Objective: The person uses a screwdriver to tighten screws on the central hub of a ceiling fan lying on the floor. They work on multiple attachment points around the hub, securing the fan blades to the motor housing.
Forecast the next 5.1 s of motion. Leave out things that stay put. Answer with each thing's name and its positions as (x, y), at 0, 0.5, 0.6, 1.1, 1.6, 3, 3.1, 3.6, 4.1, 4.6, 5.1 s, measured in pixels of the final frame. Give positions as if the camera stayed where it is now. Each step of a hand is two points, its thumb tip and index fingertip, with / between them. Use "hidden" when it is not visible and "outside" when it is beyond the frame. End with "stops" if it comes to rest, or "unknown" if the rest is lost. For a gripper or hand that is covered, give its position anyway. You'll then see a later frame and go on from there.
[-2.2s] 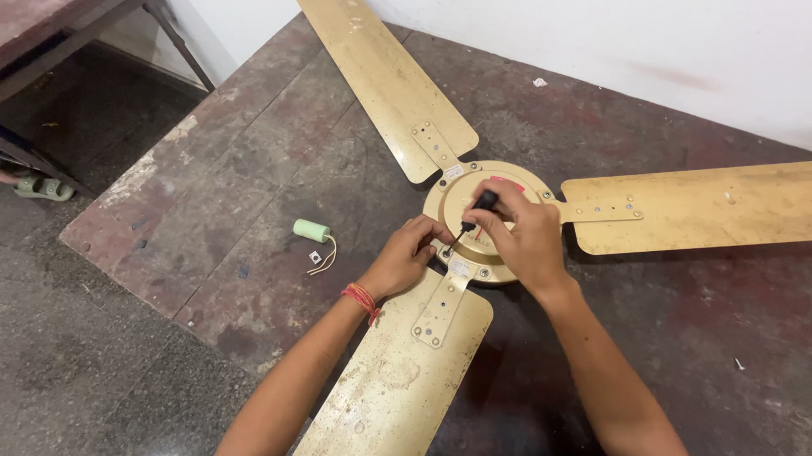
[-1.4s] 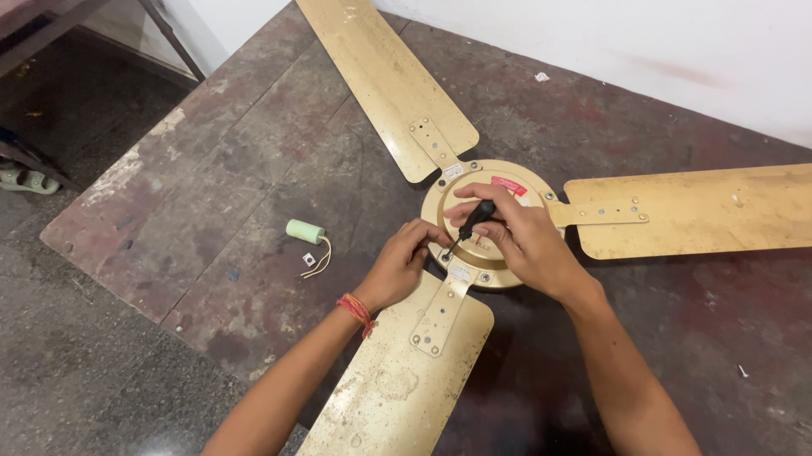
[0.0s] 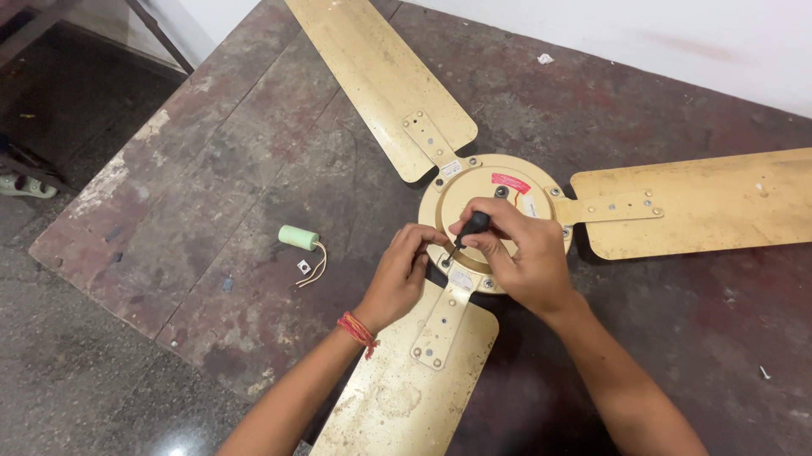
black-handled screwdriver: (466, 234) (474, 236) (470, 237) (467, 240) (457, 240) (467, 241) (463, 242) (456, 237) (451, 244) (461, 237) (439, 231)
left hand: (423, 256)/(442, 239) (425, 253)/(442, 239) (424, 253)/(441, 240) (425, 257)/(443, 242) (423, 263)/(442, 243) (434, 271)/(440, 255) (436, 270)/(441, 254) (436, 270)/(440, 254) (436, 272)/(447, 226) (435, 272)/(442, 253) (445, 265)/(444, 252)
right hand: (469, 233)/(469, 213) (476, 232)/(482, 211) (471, 234)/(474, 209) (469, 238)/(465, 211) (459, 232)/(450, 216) (464, 232)/(464, 207) (471, 242)/(445, 217) (453, 232)/(453, 218) (456, 248)/(437, 230) (451, 236)/(459, 217) (423, 239)/(430, 204)

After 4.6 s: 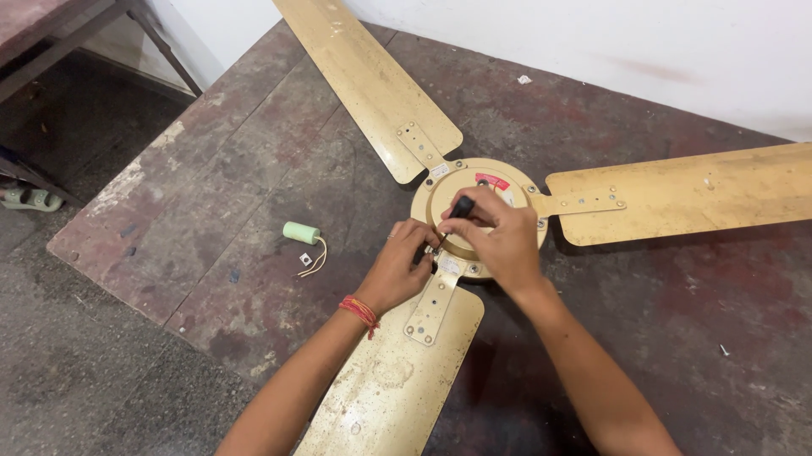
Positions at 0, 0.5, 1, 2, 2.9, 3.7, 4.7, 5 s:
black-handled screwdriver: (452, 220) (433, 215) (435, 222) (457, 215) (449, 219) (436, 228) (454, 224) (447, 223)
left hand: (429, 259)/(436, 242) (438, 252)/(437, 240) (439, 254)/(433, 247) (450, 274)/(437, 242) stops
right hand: (443, 219)/(450, 203) (419, 222)/(425, 191) (431, 219)/(417, 210) (459, 195)/(454, 178) (446, 210)/(448, 190) (438, 228)/(424, 211) (451, 219)/(449, 199) (447, 216)/(432, 204)

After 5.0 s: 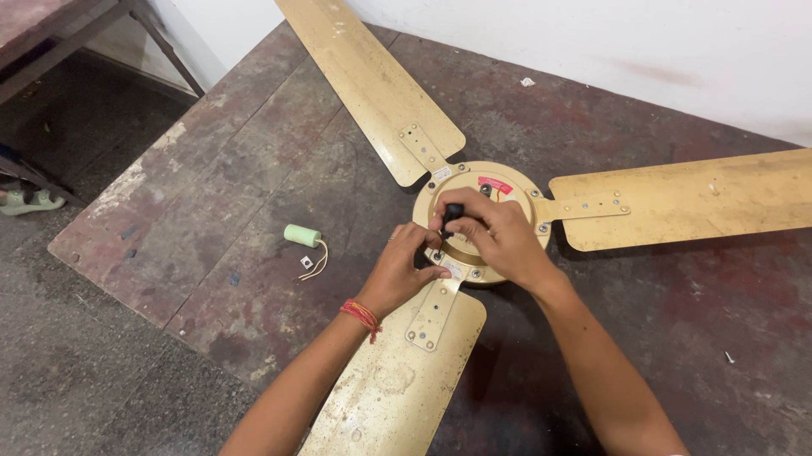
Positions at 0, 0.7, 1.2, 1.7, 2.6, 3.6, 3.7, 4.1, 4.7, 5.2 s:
black-handled screwdriver: (449, 225) (459, 222) (454, 219) (440, 228) (425, 225) (436, 225) (440, 230) (448, 232) (437, 234) (438, 229)
left hand: (450, 277)/(438, 245) (452, 255)/(441, 214) (464, 226)/(457, 195) (433, 193)/(447, 212) (400, 165)/(413, 206) (437, 187)/(420, 213) (448, 203)/(427, 221) (458, 211)/(435, 227) (437, 206)/(435, 233) (441, 204)/(418, 219)
right hand: (449, 218)/(434, 206) (444, 217)/(471, 214) (524, 190)/(521, 180) (492, 180)/(495, 163) (476, 185)/(474, 183) (467, 190)/(475, 186) stops

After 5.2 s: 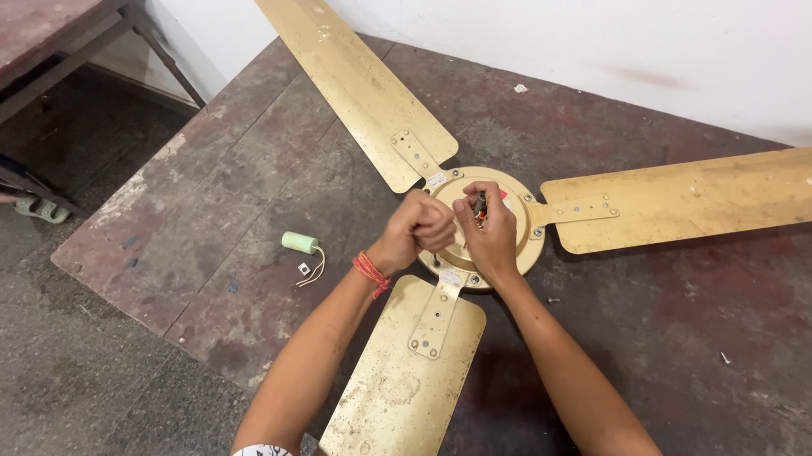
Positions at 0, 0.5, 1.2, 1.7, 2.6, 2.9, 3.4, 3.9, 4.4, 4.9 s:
black-handled screwdriver: (430, 239) (424, 247) (426, 238) (414, 248) (425, 239) (402, 243) (417, 244) (420, 245) (430, 235) (436, 239)
left hand: (432, 214)/(410, 229) (413, 219)/(423, 246) (426, 207)/(406, 232) (395, 215)/(407, 243) (414, 202)/(413, 229) (364, 205)/(384, 228) (396, 219)/(415, 220) (407, 213)/(423, 240) (440, 196)/(418, 230) (451, 221)/(418, 239)

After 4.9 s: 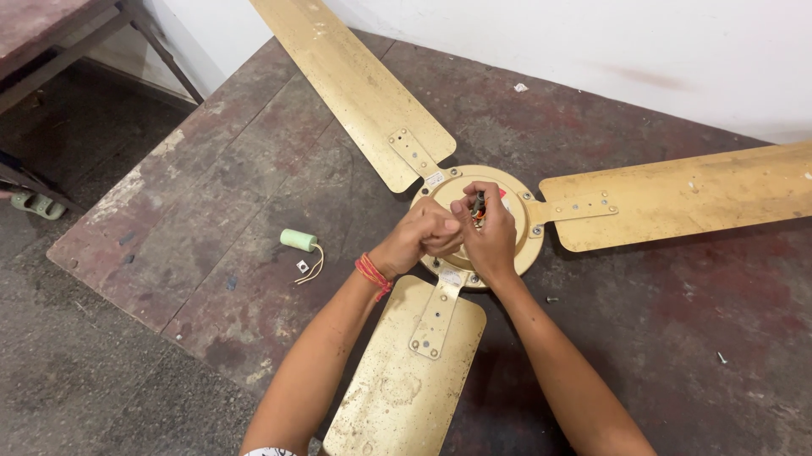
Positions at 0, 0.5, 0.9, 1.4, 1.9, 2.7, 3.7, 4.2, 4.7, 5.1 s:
black-handled screwdriver: (435, 239) (422, 246) (415, 248) (417, 244) (436, 236) (432, 229) (416, 237) (427, 237) (430, 237) (420, 224)
left hand: (451, 222)/(417, 239) (413, 204)/(417, 242) (387, 213)/(409, 246) (393, 204)/(411, 228) (454, 207)/(431, 238) (417, 193)/(431, 206) (407, 201)/(423, 231) (419, 194)/(424, 224) (438, 206)/(412, 229) (408, 179)/(418, 198)

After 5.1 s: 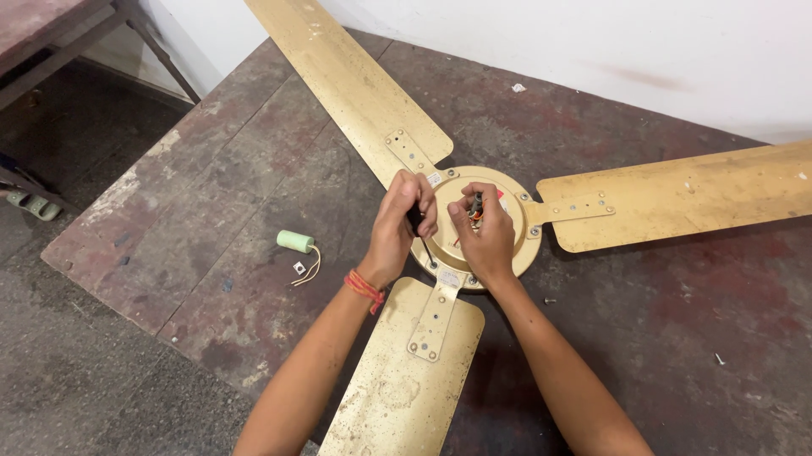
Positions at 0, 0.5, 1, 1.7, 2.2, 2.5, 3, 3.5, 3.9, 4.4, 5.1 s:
black-handled screwdriver: (417, 225) (411, 223) (412, 227) (414, 233) (429, 238) (436, 244) (416, 231) (379, 248) (406, 241) (446, 230) (472, 231)
left hand: (406, 180)/(415, 199) (380, 179)/(410, 200) (486, 248)/(449, 268) (389, 194)/(413, 215) (441, 200)/(431, 240) (459, 218)/(428, 245) (409, 183)/(403, 221) (316, 215)/(340, 231) (438, 228)/(446, 242) (443, 199)/(451, 218) (446, 224)/(440, 188)
right hand: (448, 204)/(464, 195) (449, 204)/(465, 196) (445, 203)/(465, 193) (448, 204)/(464, 195) (448, 206)/(465, 191) (448, 205)/(464, 194) (448, 205)/(464, 197) (449, 203)/(463, 196) (448, 202)/(465, 192) (459, 203)/(474, 174) (469, 236)/(489, 189)

